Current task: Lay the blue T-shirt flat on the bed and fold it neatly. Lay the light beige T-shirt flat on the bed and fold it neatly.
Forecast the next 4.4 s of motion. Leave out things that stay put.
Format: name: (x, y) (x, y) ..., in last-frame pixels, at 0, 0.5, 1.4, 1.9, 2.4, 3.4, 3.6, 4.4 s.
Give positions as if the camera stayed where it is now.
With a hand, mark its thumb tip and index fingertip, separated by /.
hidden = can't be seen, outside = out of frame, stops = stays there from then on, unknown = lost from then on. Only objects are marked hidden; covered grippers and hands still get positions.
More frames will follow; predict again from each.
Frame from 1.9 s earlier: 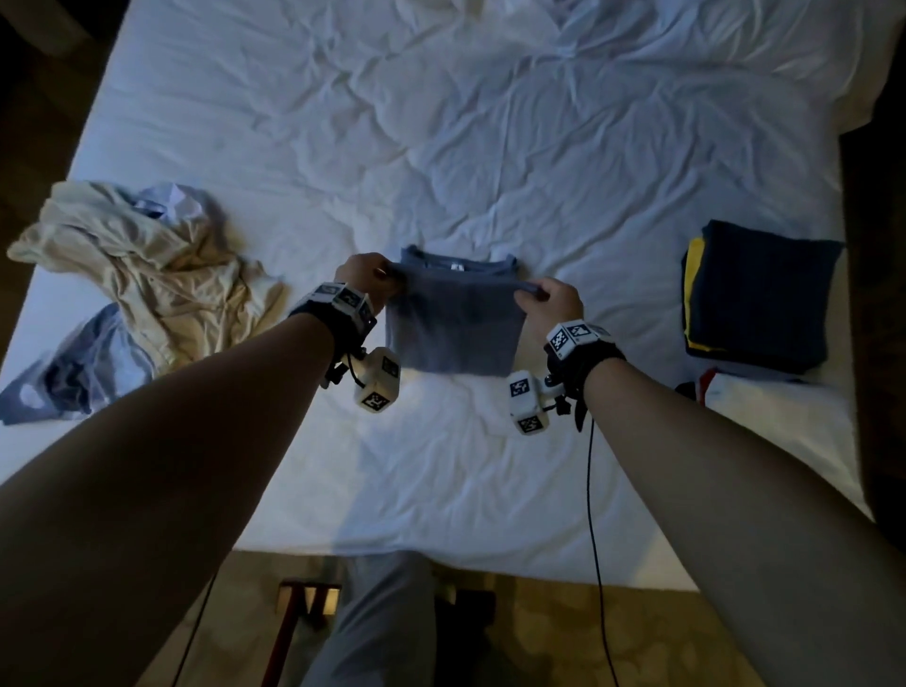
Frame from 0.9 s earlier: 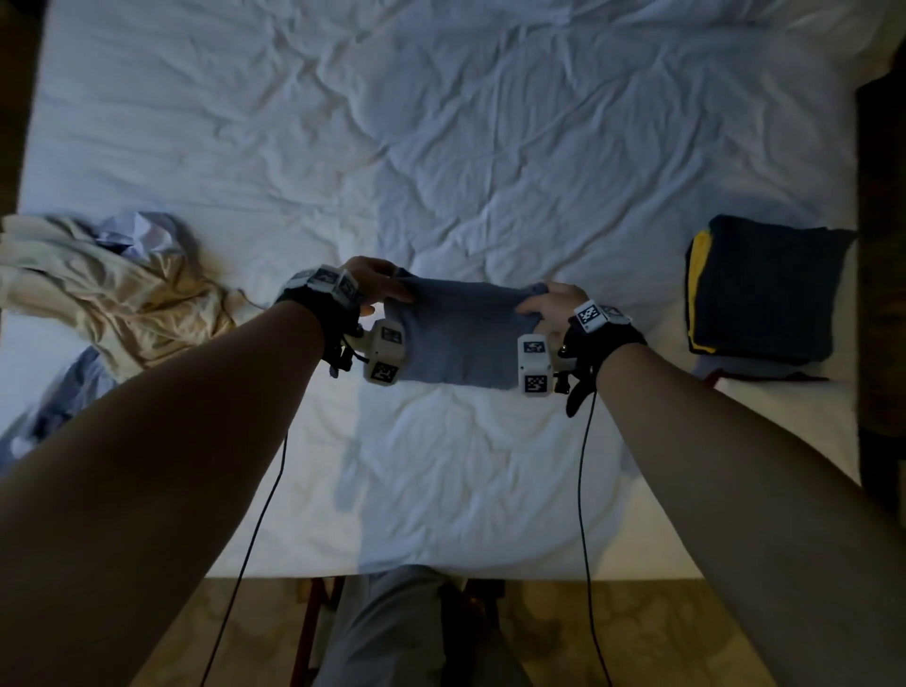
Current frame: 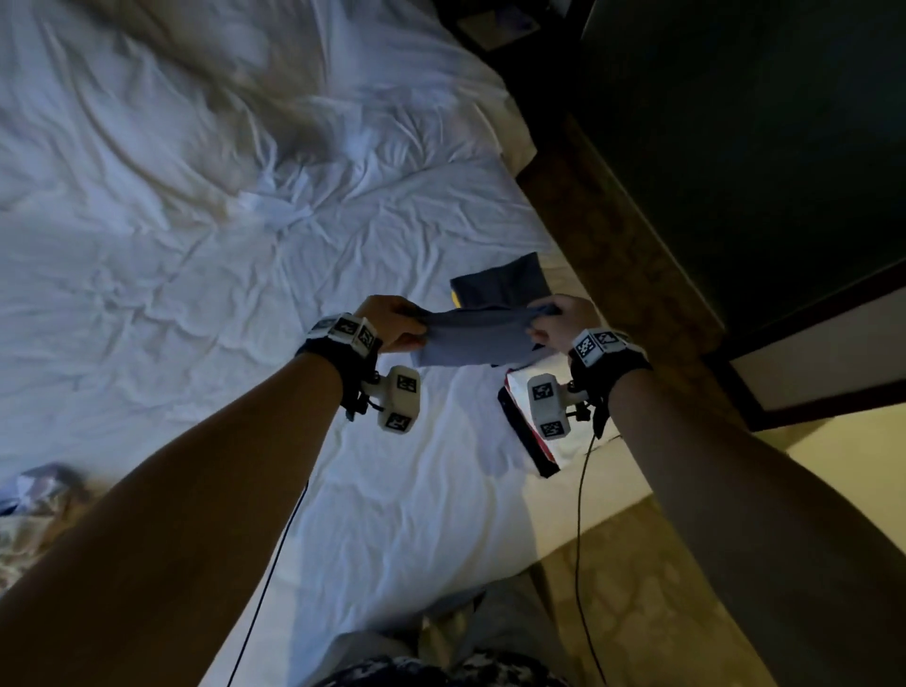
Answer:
blue T-shirt: (478, 336) (536, 314) (508, 298) stops
light beige T-shirt: (28, 541) (28, 541) (28, 541) (28, 541) (28, 541) (28, 541) (28, 541) outside
left hand: (421, 332)/(425, 322) (503, 293)/(501, 288) (483, 274)/(489, 272) (437, 293)/(438, 297) (245, 427)/(251, 426) outside (9, 631)/(15, 635) outside
right hand: (532, 329)/(525, 314) (583, 279)/(578, 275) (538, 273)/(533, 276) (498, 291)/(502, 289) (340, 374)/(330, 377) (46, 583)/(41, 590) (70, 571)/(65, 578) outside

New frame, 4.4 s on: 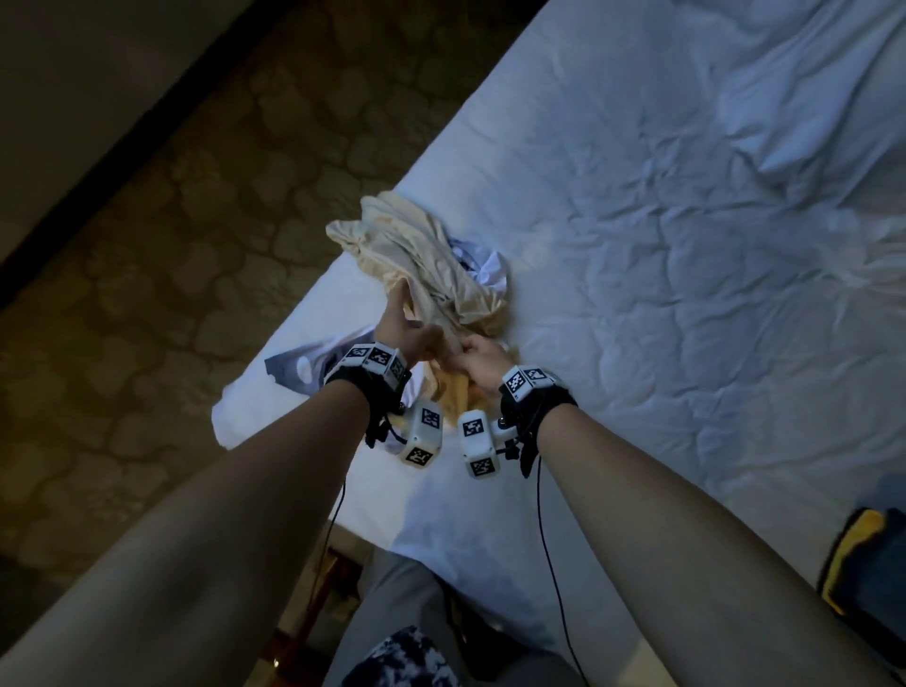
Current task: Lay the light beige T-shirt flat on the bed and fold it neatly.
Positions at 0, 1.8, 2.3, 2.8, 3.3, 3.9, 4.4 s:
light beige T-shirt: (428, 290) outside outside hidden outside outside outside

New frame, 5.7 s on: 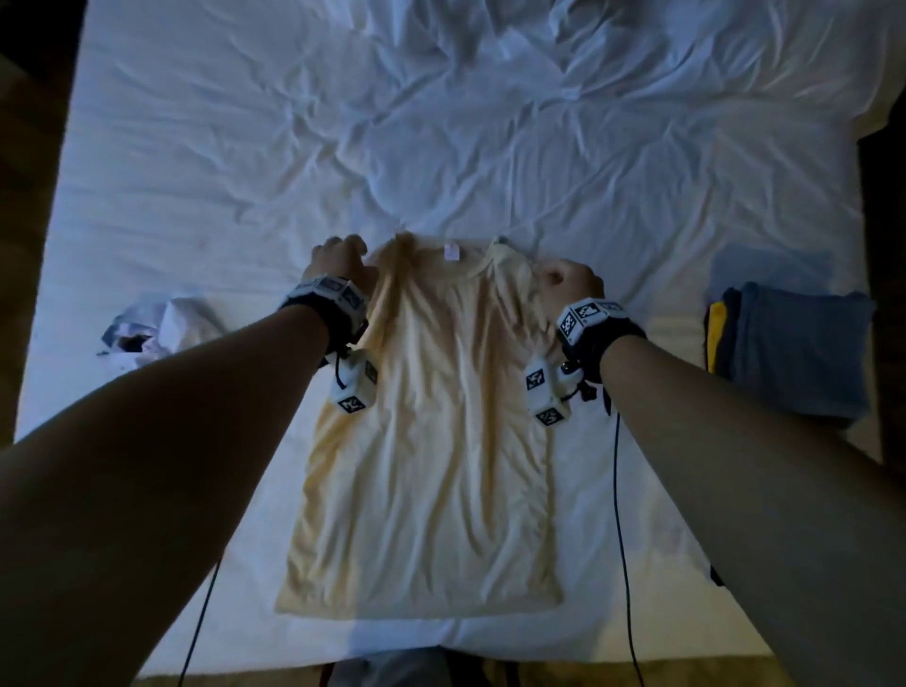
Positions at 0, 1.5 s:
left hand: (371, 269)/(364, 257) (308, 578)/(301, 575)
right hand: (550, 278)/(539, 291) (538, 602)/(523, 566)

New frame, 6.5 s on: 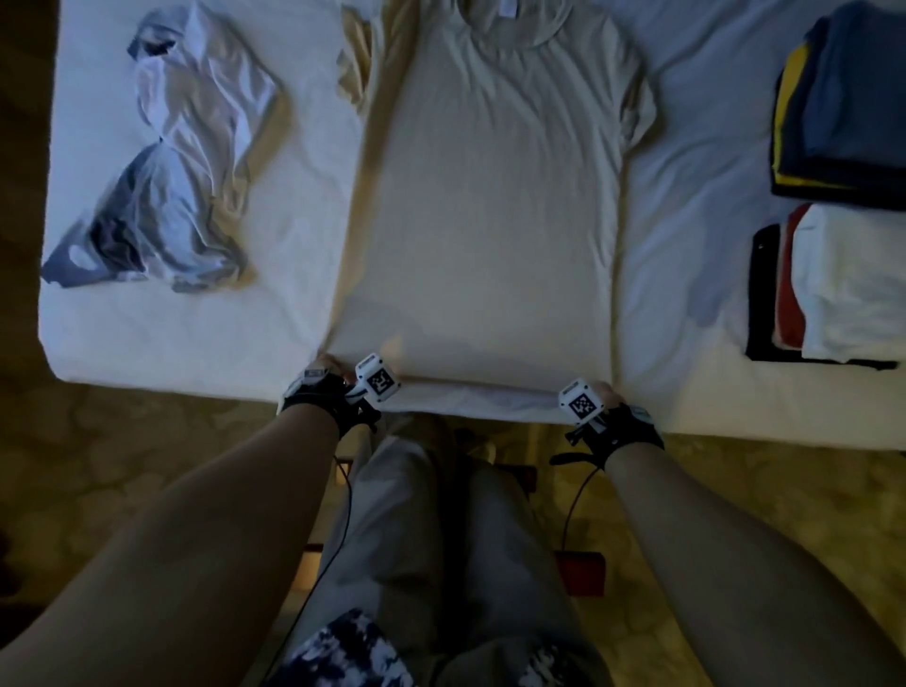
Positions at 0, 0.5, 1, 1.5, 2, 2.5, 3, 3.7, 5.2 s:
light beige T-shirt: hidden hidden (504, 194) (504, 194) (520, 202) (534, 189) (530, 200) (529, 201) (478, 184)

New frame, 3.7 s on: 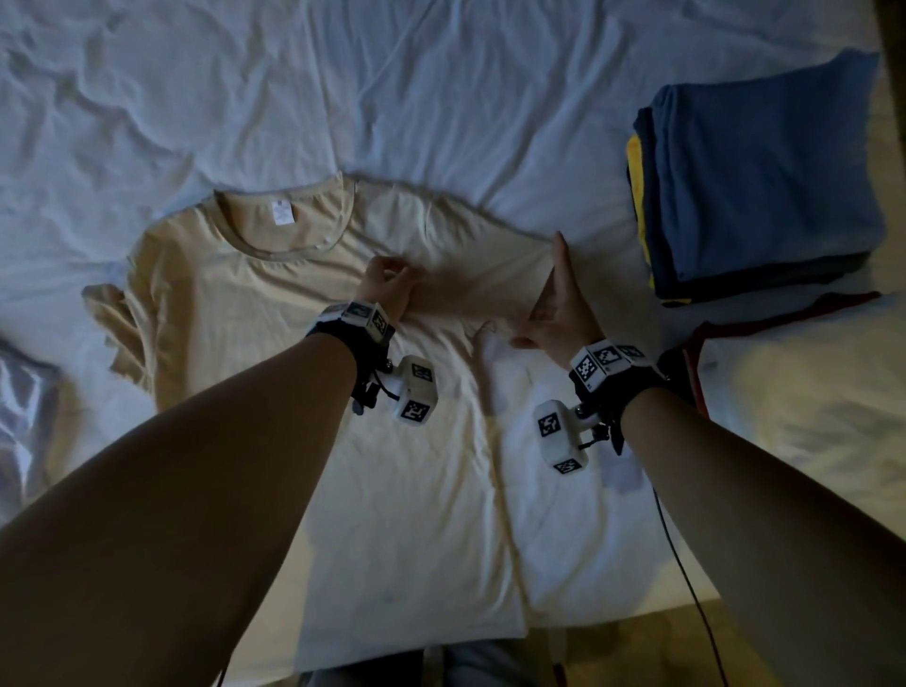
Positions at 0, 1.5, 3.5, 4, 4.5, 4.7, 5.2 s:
light beige T-shirt: (361, 428) (342, 421) (376, 424) (340, 427) (368, 424) (376, 419) (373, 432)
left hand: (421, 267)/(404, 267) (100, 305)/(104, 323) unknown
right hand: (510, 329)/(552, 236) (208, 331)/(221, 318) (181, 359)/(184, 329) (56, 337)/(83, 348) (187, 340)/(200, 279) (194, 372)/(191, 323) (294, 326)/(301, 302)

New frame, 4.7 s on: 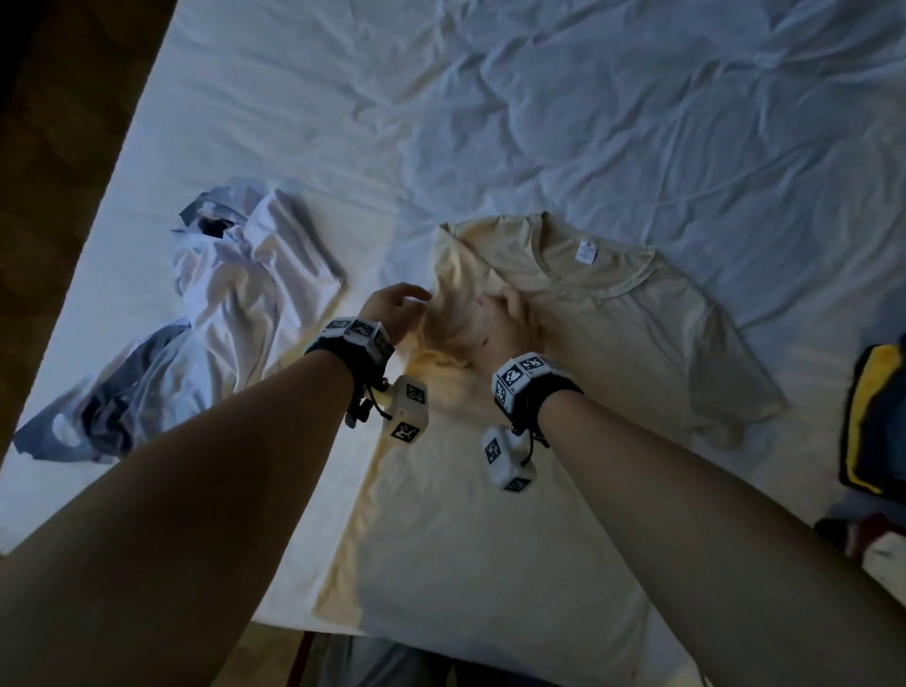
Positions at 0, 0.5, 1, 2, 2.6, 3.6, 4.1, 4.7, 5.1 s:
light beige T-shirt: (521, 442) (508, 452) (508, 452) (514, 447) (535, 457) (492, 425) (495, 429) (479, 432) (481, 438)
left hand: (423, 307)/(432, 300) (498, 284)/(500, 289) (675, 357)/(677, 362) (684, 356)/(688, 365) (793, 359)/(750, 369) (707, 336)/(715, 329) (695, 310)/(693, 292) (604, 269)/(590, 259) (591, 268)/(576, 277)
right hand: (464, 342)/(477, 300) (575, 351)/(579, 332) (751, 455)/(734, 451) (735, 412)/(741, 409) (738, 386)/(724, 368) (673, 395)/(679, 402) (669, 399)/(679, 396) (606, 364)/(614, 367) (595, 366)/(591, 372)

